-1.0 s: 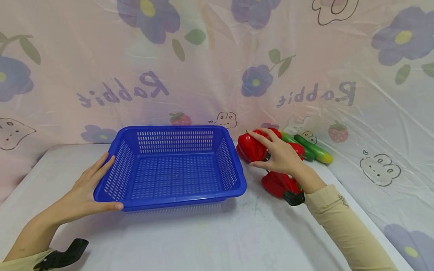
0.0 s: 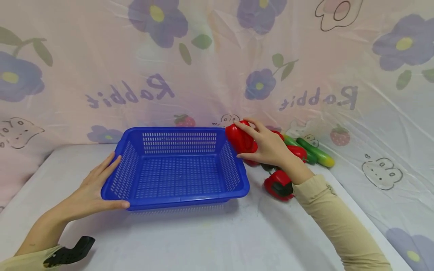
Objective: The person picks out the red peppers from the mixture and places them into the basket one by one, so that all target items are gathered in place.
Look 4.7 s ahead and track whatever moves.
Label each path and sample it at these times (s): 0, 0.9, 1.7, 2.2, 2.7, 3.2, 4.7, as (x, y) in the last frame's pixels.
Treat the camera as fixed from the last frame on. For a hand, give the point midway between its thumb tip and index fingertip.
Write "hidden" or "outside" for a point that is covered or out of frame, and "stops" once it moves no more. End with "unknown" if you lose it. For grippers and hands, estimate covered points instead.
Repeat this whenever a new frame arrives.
red bell pepper: (241, 137) (221, 133) (203, 132) (189, 133) (176, 136) (164, 138) (149, 145)
right hand: (238, 140) (219, 136) (201, 135) (186, 135) (173, 139) (161, 140) (145, 145)

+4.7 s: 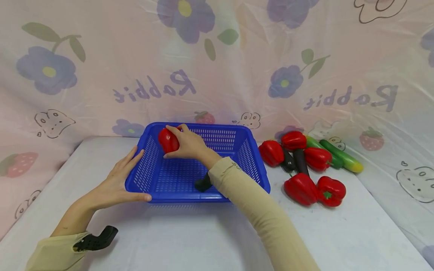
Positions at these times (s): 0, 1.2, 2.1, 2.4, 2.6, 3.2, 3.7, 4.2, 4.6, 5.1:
red bell pepper: (170, 141) (167, 152) stops
right hand: (166, 141) (165, 152) (169, 147) (172, 143) (174, 140) (188, 133) (198, 130) (211, 129) (223, 127) (237, 124)

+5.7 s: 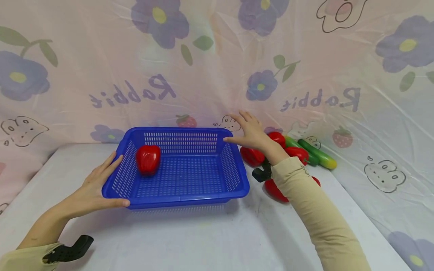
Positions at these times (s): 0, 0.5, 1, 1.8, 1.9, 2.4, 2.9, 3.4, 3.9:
right hand: (230, 126) (237, 130) (245, 136) (248, 147) (248, 147) (250, 151) stops

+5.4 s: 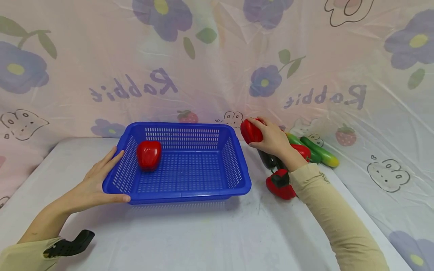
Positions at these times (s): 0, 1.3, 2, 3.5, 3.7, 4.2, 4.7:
red bell pepper: (252, 131) (231, 121) (217, 124) (191, 136) (188, 139) (187, 142) (186, 147)
right hand: (251, 131) (229, 121) (215, 124) (187, 136) (185, 138) (184, 142) (183, 145)

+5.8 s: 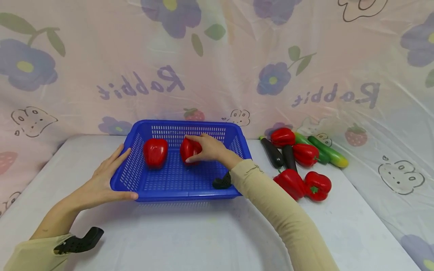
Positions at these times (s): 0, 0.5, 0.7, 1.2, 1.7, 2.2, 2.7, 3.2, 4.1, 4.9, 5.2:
right hand: (186, 149) (186, 144) (186, 142) (187, 136) (198, 131) (209, 128) (221, 125) (234, 123) (249, 127) (263, 129) (266, 129)

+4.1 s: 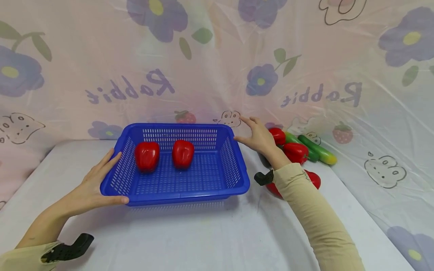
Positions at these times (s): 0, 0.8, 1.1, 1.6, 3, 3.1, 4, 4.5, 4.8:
right hand: (240, 127) (253, 130) (257, 130) (261, 130) (269, 132) stops

